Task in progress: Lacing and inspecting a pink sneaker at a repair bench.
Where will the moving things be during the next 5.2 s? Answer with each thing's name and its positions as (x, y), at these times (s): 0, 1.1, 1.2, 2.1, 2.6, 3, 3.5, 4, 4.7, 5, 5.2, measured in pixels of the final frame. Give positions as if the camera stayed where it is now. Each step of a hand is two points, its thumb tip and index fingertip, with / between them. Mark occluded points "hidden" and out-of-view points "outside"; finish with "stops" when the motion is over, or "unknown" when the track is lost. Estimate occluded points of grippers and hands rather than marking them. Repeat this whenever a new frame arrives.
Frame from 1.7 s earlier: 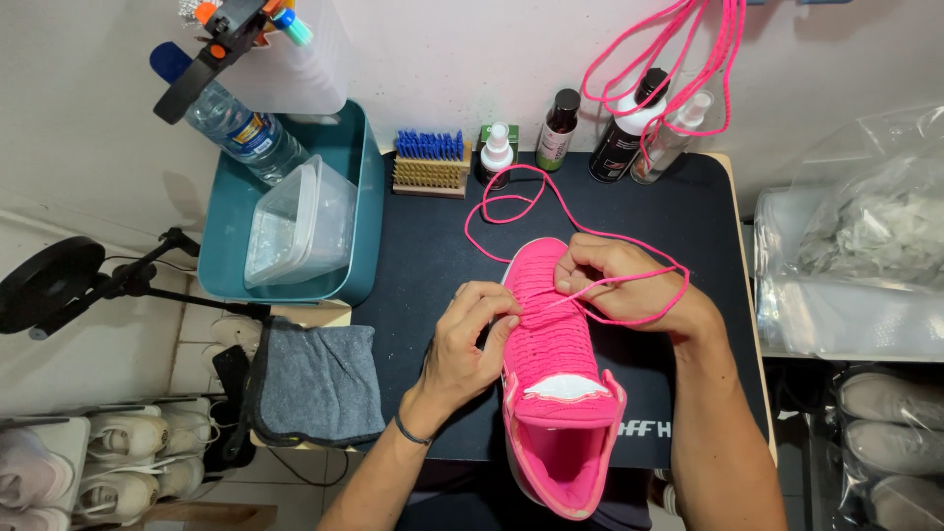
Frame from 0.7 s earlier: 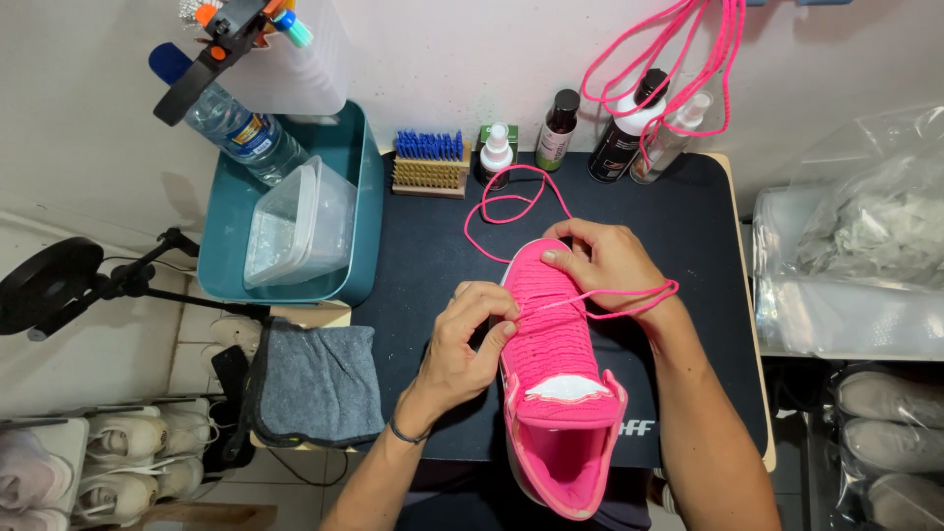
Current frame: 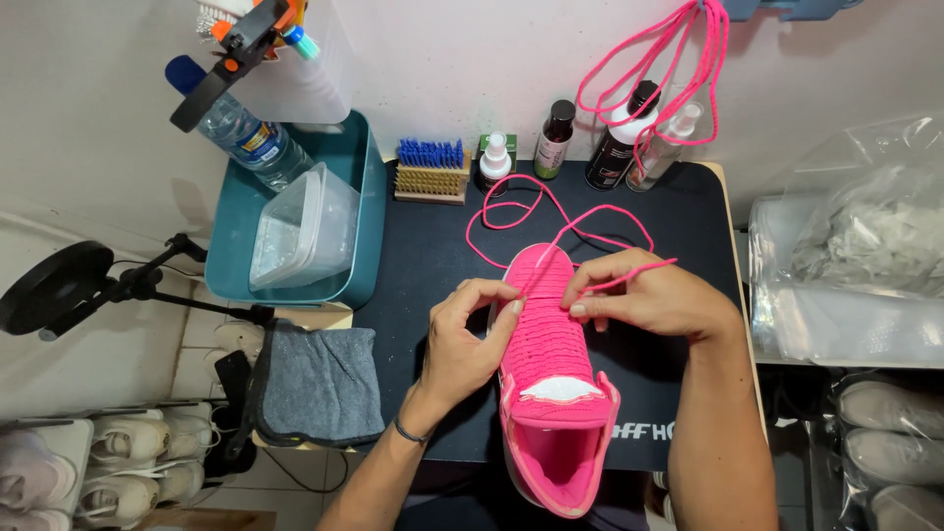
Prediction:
pink shoelace: (561, 240) (582, 185) (588, 176) (595, 159) (600, 152) (612, 139) (605, 164) (606, 171) (596, 183) (591, 180) (587, 189)
left hand: (518, 303)/(516, 297) (582, 168)/(571, 153) (591, 158)/(579, 140) (600, 149)/(589, 118) (604, 142)/(578, 107) (624, 134)/(583, 109) (622, 129)/(564, 110) (618, 127)/(555, 105) (611, 133)/(549, 106) stops
right hand: (570, 315)/(566, 314) (580, 185)/(579, 193) (589, 179)/(582, 182) (589, 167)/(588, 183) (582, 173)/(593, 197) (580, 152)/(592, 188) (598, 176)/(600, 184) (595, 199)/(607, 198) (589, 169)/(599, 188) (581, 202)/(594, 205) (587, 176)/(596, 194)

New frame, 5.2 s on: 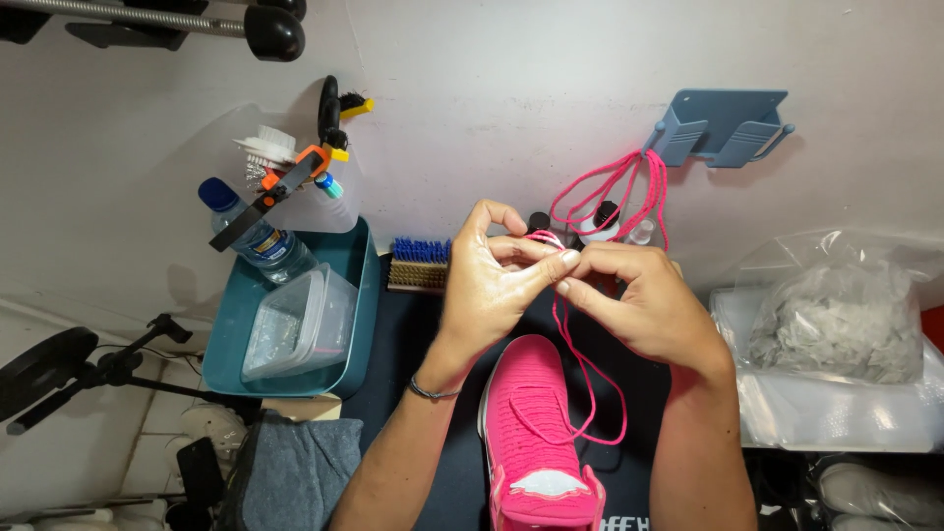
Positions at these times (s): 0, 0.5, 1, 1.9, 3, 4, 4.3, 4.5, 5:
pink sneaker: (538, 451) (538, 451) (538, 451) (538, 451) (538, 451) (538, 451) (538, 451) (541, 464) (490, 438)
pink shoelace: (561, 298) (560, 301) (554, 304) (564, 296) (554, 295) (586, 361) (586, 389) stops
left hand: (577, 256)/(525, 226) (575, 257)/(523, 225) (572, 252)/(523, 225) (575, 250)/(533, 225) (569, 244)/(527, 221) (555, 294)/(530, 299) outside/(533, 455) (506, 509)/(521, 481) (484, 442)/(482, 435)
right hand: (560, 286)/(568, 301) (559, 286)/(570, 301) (551, 290)/(553, 305) (559, 284)/(566, 298) (552, 307)/(552, 316) (592, 338)/(602, 358) (587, 373)/(580, 371) (570, 392)/(548, 383) (568, 427)/(566, 432)

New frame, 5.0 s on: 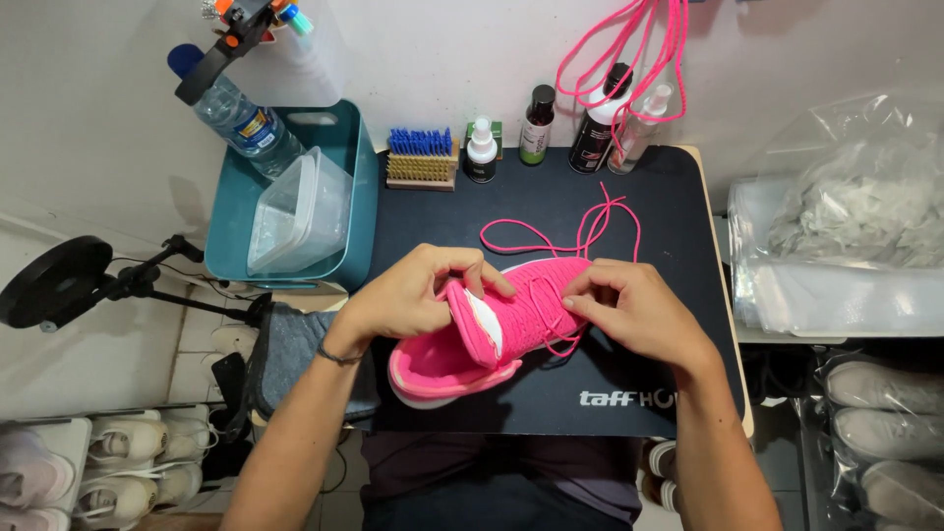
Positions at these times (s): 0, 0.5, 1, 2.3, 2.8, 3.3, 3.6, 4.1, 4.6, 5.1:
pink sneaker: (494, 327) (498, 315) (504, 309) (489, 310) (502, 320) stops
pink shoelace: (578, 248) (578, 248) (578, 261) (583, 241) (593, 239) (586, 253) (589, 264) (559, 241) (546, 240) (532, 209)
left hand: (482, 311)/(479, 304) (446, 289)/(498, 284) (508, 336)/(508, 318) (541, 333)/(546, 340) (565, 315)/(570, 304) (574, 304)/(578, 291) (582, 260)/(586, 245) (554, 156)/(557, 154) (539, 182)/(552, 186) (526, 166)/(543, 193)
right hand: (569, 304)/(567, 309) (555, 326)/(555, 321) (581, 319)/(585, 321) (624, 211)/(611, 197) (619, 227)/(611, 221) (576, 277)/(568, 264) (582, 284)/(579, 281) (603, 263)/(584, 246) (524, 341)/(531, 334) (577, 205)/(578, 201)

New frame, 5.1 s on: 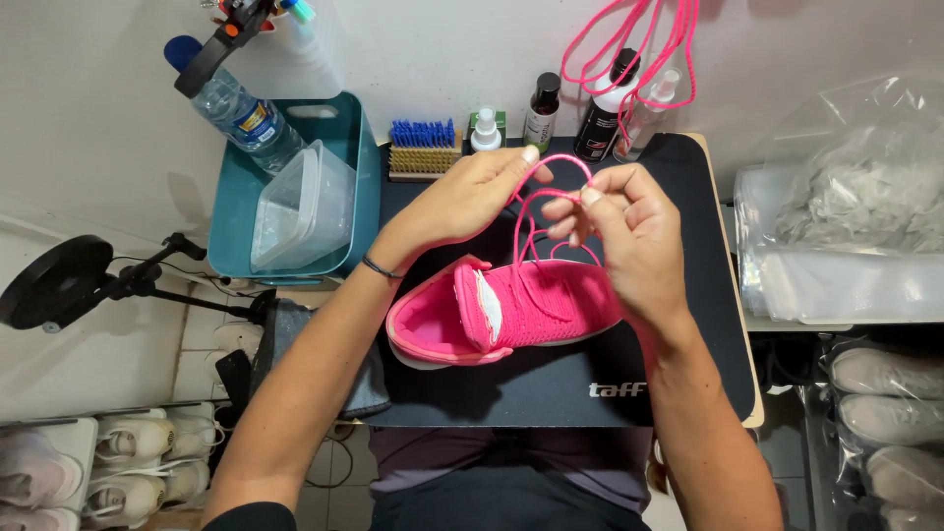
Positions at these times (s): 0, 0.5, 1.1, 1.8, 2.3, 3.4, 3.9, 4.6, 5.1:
pink shoelace: (538, 199) (534, 235) (566, 257) (565, 285) (564, 288) (600, 240) (611, 226) (604, 206) (599, 227)
left hand: (532, 155)/(548, 183) (536, 212)/(534, 211) (534, 296)/(531, 294) (540, 270)/(537, 274) (540, 270)/(537, 272) (582, 294)/(574, 297) (608, 233)/(613, 231) (601, 189)/(600, 193) (598, 229)/(597, 229)
right hand: (585, 194)/(585, 190) (553, 230)/(540, 219) (570, 277)/(573, 275) (561, 336)/(558, 324) (565, 333)/(566, 332) (658, 215)/(635, 220) (598, 252)/(587, 270) (654, 236)/(647, 247) (604, 238)/(601, 244)

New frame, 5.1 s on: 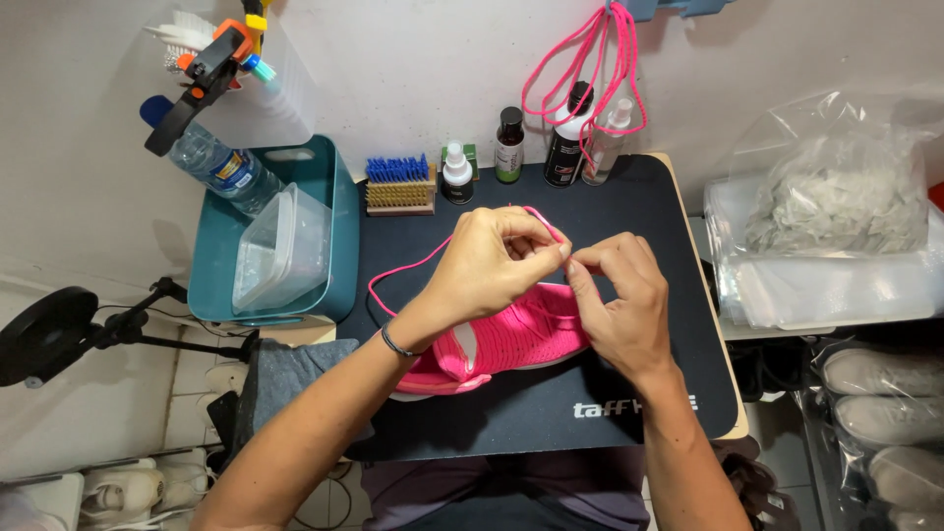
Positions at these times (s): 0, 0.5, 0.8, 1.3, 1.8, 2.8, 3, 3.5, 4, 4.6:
pink sneaker: (490, 336) (490, 336) (490, 336) (490, 336) (490, 336) (485, 331) (499, 331) (479, 333) (485, 332) (483, 318)
pink shoelace: (565, 251) (575, 255) (572, 255) (573, 253) (567, 256) (548, 298) (535, 307) (515, 316) (513, 311) (504, 294)
left hand: (564, 254)/(562, 253) (576, 267)/(571, 263) (574, 264)/(566, 258) (564, 249)/(565, 245) (562, 247)/(559, 246) (540, 316)/(533, 324) (512, 304)/(513, 276) (478, 357)/(411, 297) (474, 312)/(481, 317) (478, 284)/(495, 302)
right hand: (572, 261)/(569, 267) (574, 264)/(571, 264) (574, 276)/(576, 281) (628, 266)/(629, 267) (558, 322)/(561, 324) (550, 313)/(543, 305) (565, 321)/(550, 316) (549, 340)/(544, 343) (548, 342)/(549, 344) (542, 332)/(555, 341)

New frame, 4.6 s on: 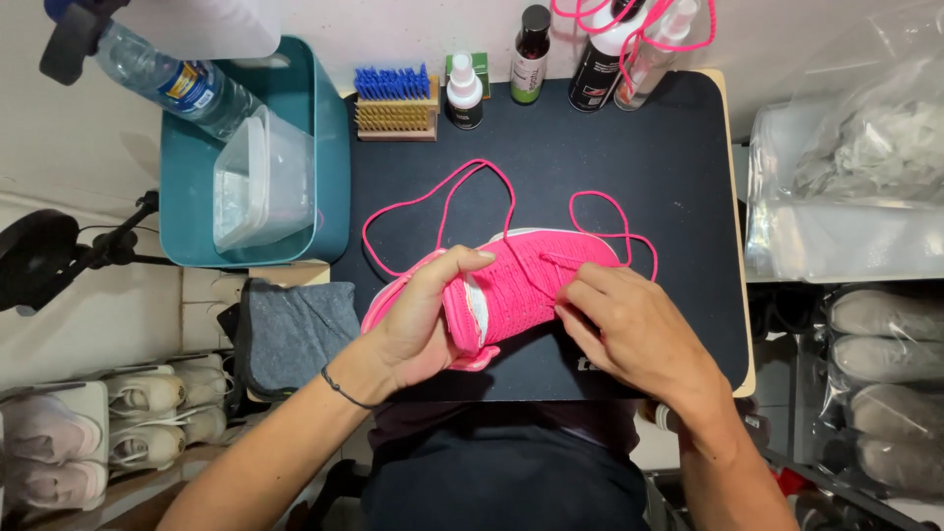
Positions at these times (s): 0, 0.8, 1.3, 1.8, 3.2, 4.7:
left hand: (491, 262)/(509, 275) (497, 273)/(506, 284) (491, 267)/(503, 282) (502, 274)/(515, 282) (499, 311)/(501, 303) (532, 312)/(527, 308)
right hand: (559, 307)/(574, 318) (567, 304)/(567, 310) (561, 313)/(570, 324) (561, 302)/(561, 305) (564, 300)/(564, 300) (559, 303)/(556, 303)

